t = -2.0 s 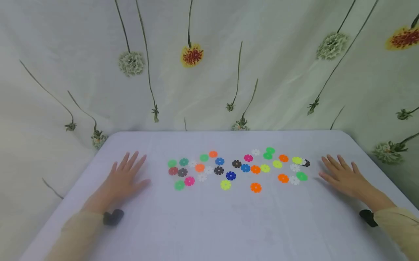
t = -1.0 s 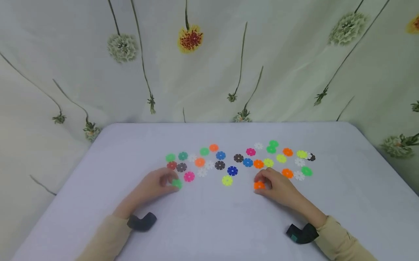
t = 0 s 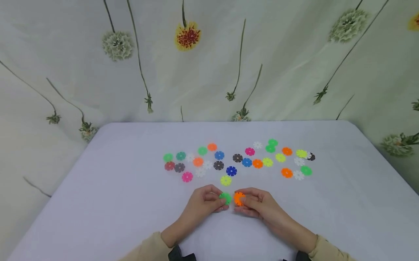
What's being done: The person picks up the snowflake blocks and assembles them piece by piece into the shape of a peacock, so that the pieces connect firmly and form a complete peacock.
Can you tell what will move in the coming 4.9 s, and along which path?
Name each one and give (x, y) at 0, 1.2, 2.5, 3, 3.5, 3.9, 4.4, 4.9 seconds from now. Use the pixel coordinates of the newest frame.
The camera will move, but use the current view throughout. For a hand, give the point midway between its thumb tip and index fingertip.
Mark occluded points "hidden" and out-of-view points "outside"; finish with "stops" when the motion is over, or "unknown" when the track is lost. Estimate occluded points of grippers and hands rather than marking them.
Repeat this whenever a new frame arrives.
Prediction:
orange snowflake block: (239, 199) (232, 196) (234, 208) (230, 209) (232, 203) (231, 202) (232, 203) (231, 199)
orange snowflake block: (287, 173) (287, 173) (237, 197) (232, 199) (234, 192) stops
right hand: (232, 194) (276, 166) (226, 202) (223, 204) (222, 198) (225, 196) (224, 197) (250, 160)

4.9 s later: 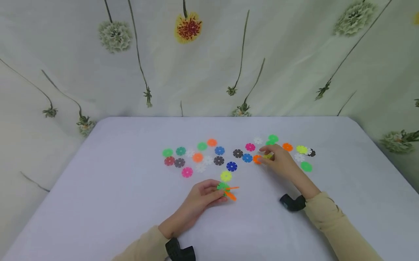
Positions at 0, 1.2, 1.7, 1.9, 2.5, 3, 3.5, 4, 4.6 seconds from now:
green snowflake block: (223, 188) (223, 190) (224, 189) (223, 190) (226, 195) (226, 197) (224, 194) (222, 193) (227, 198)
orange snowflake block: (231, 196) (225, 201) (227, 202) (225, 202) (223, 208) (221, 210) stops
orange snowflake block: (232, 188) (231, 195) (233, 196) (231, 198) (231, 206) (229, 208) (230, 205) (228, 207) (228, 214)
orange snowflake block: (257, 159) (229, 186) (233, 189) (232, 190) (235, 199) (234, 199) (232, 196) (230, 199) (235, 209)
orange snowflake block: (287, 147) (287, 147) (289, 148) (289, 147) (233, 186) (230, 189) (229, 188) (227, 189) (233, 199)
orange snowflake block: (198, 157) (198, 157) (198, 157) (198, 157) (198, 157) (198, 157) (198, 157) (197, 160) (230, 184)
left hand: (216, 188) (215, 191) (217, 189) (217, 191) (218, 194) (217, 195) (216, 192) (214, 193) (220, 198)
right hand: (250, 157) (221, 189) (277, 143) (278, 148) (226, 186) (221, 193) (219, 178) (189, 161) (223, 184)

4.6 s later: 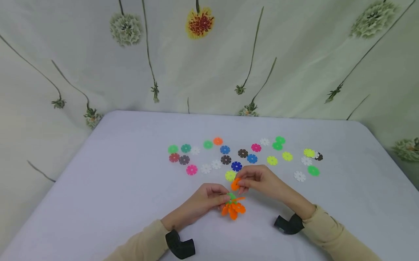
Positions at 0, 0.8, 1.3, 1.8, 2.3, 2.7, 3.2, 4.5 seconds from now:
green snowflake block: (232, 198) (231, 206) (229, 190) (220, 185) (218, 182) (219, 183) (216, 179) (223, 184)
orange snowflake block: (225, 210) (222, 215) (233, 202) (230, 190) (228, 184) (229, 186) (226, 180) (232, 190)
orange snowflake block: (232, 213) (229, 219) (238, 195) (228, 181) (225, 177) (227, 178) (223, 172) (232, 184)
orange snowflake block: (240, 209) (237, 216) (236, 186) (222, 175) (218, 174) (219, 175) (216, 169) (227, 178)
orange snowflake block: (239, 199) (240, 207) (231, 181) (215, 176) (212, 175) (214, 176) (210, 171) (219, 178)
orange snowflake block: (236, 184) (234, 197) (223, 183) (211, 181) (207, 181) (209, 183) (207, 179) (213, 183)
yellow snowflake block: (272, 160) (272, 160) (272, 161) (263, 164) (244, 180) (241, 184) (237, 179) (241, 190)
light blue snowflake block: (252, 159) (252, 159) (252, 159) (252, 159) (252, 159) (252, 159) (252, 159) (243, 179)
left hand: (225, 197) (223, 202) (222, 189) (215, 182) (212, 180) (215, 183) (212, 178) (216, 185)
right hand: (228, 184) (227, 196) (262, 161) (253, 165) (233, 182) (230, 187) unknown

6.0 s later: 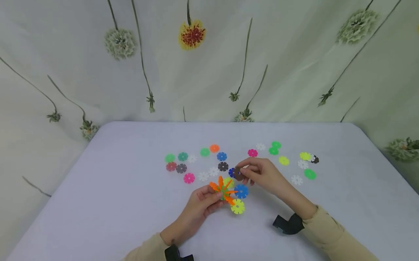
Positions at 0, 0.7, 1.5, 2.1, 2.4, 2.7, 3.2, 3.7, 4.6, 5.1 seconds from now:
green snowflake block: (224, 194) (224, 196) (226, 194) (228, 198) (227, 197) (226, 197) (225, 197) (230, 204) (229, 206) (229, 207)
orange snowflake block: (230, 201) (229, 203) (231, 206) (230, 209) (227, 208) (227, 207) (227, 208) (230, 216) (227, 218) (226, 218)
orange snowflake block: (232, 193) (231, 194) (233, 198) (235, 204) (233, 202) (233, 202) (233, 203) (237, 211) (235, 214) (233, 216)
orange snowflake block: (228, 185) (228, 186) (229, 190) (235, 195) (234, 193) (234, 192) (233, 194) (239, 203) (238, 207) (237, 209)
orange snowflake block: (221, 183) (220, 184) (223, 185) (230, 189) (230, 186) (230, 187) (229, 188) (235, 195) (236, 197) (236, 200)
orange snowflake block: (215, 187) (214, 188) (217, 189) (222, 189) (222, 187) (222, 186) (221, 187) (228, 193) (229, 195) (229, 197)
yellow snowflake block: (238, 207) (237, 210) (239, 213) (235, 219) (231, 218) (231, 218) (231, 218) (233, 226) (228, 229) (226, 230)
light blue snowflake block: (241, 191) (241, 194) (242, 198) (244, 208) (242, 207) (242, 207) (241, 208) (245, 219) (242, 223) (240, 227)
brown snowflake block: (239, 174) (235, 179) (235, 183) (244, 190) (243, 189) (242, 189) (242, 193) (249, 202) (249, 207) (248, 211)
brown snowflake block: (223, 166) (223, 166) (223, 166) (231, 166) (235, 174) (235, 174) (233, 178) (240, 187) (243, 191) (244, 195)
dark blue snowflake block: (232, 173) (232, 173) (232, 173) (232, 173) (232, 173) (232, 173) (232, 173) (232, 173) (231, 181) (231, 185)
left hand: (214, 193) (213, 194) (216, 195) (217, 198) (216, 197) (216, 196) (216, 197) (220, 203) stops
right hand: (229, 170) (225, 176) (221, 158) (220, 166) (225, 170) (226, 172) (224, 177) unknown

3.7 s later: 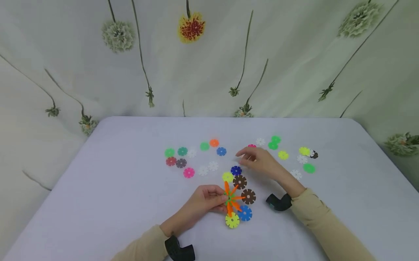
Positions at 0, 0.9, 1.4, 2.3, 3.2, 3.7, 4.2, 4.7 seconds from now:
green snowflake block: (230, 199) (229, 201) (228, 202) (220, 185) (213, 180) (214, 179) (216, 181) (216, 183)
orange snowflake block: (229, 210) (227, 212) (225, 213) (229, 193) (223, 182) (223, 182) (225, 186) (226, 187)
orange snowflake block: (236, 206) (234, 209) (233, 211) (229, 186) (220, 175) (222, 176) (224, 179) (225, 181)
orange snowflake block: (238, 198) (238, 202) (237, 204) (225, 178) (215, 172) (215, 172) (218, 176) (218, 177)
orange snowflake block: (234, 190) (236, 192) (235, 195) (218, 177) (207, 173) (208, 174) (209, 176) (209, 178)
orange snowflake block: (227, 188) (228, 190) (229, 192) (213, 181) (205, 179) (204, 179) (206, 181) (206, 183)
yellow snowflake block: (232, 220) (227, 223) (225, 225) (237, 198) (233, 181) (233, 181) (234, 186) (235, 188)
light blue snowflake block: (245, 213) (242, 218) (240, 222) (239, 184) (228, 168) (229, 170) (232, 174) (233, 176)
brown snowflake block: (248, 196) (249, 202) (248, 205) (230, 170) (215, 161) (217, 162) (220, 166) (220, 168)
brown snowflake block: (240, 182) (243, 187) (243, 190) (218, 166) (203, 163) (203, 164) (206, 167) (206, 170)
dark blue snowflake block: (236, 170) (231, 176) (231, 180) (207, 174) (198, 175) (196, 174) (198, 176) (198, 178)
yellow snowflake block: (283, 155) (283, 155) (283, 155) (283, 157) (249, 180) (243, 182) (244, 186) (243, 189)
left hand: (220, 197) (219, 198) (219, 199) (213, 187) (210, 178) (209, 177) (212, 181) (213, 183)

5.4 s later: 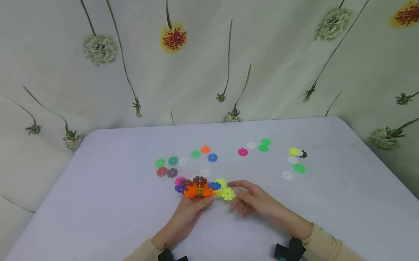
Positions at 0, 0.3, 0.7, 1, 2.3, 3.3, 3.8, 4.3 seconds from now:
orange snowflake block: (209, 194) (206, 191) hidden hidden hidden (207, 197) (210, 202) (209, 204)
yellow snowflake block: (219, 193) (218, 191) (217, 195) (217, 195) (217, 200) (214, 198) (216, 204) (218, 209)
light blue snowflake block: (214, 186) (211, 183) (211, 185) (212, 185) (216, 191) (212, 186) (217, 192) (218, 196)
brown snowflake block: (200, 181) (197, 177) (198, 178) (199, 178) (205, 181) (202, 176) (209, 179) (211, 183)
brown snowflake block: (187, 183) (184, 180) (185, 179) (186, 178) (191, 179) (189, 174) (195, 175) (197, 178)
dark blue snowflake block: (181, 188) (180, 186) (181, 184) (180, 183) (180, 184) (180, 181) (184, 180) (186, 182)
yellow snowflake block: (228, 194) (226, 193) (224, 197) (224, 198) (222, 204) (219, 203) (221, 210) (222, 215)
white snowflake block: (287, 175) (287, 175) (284, 175) (247, 181) (225, 191) (222, 184) (226, 192) (228, 197)
green snowflake block: (299, 168) (299, 168) (299, 168) (299, 168) (299, 168) hidden (276, 169) (231, 180)

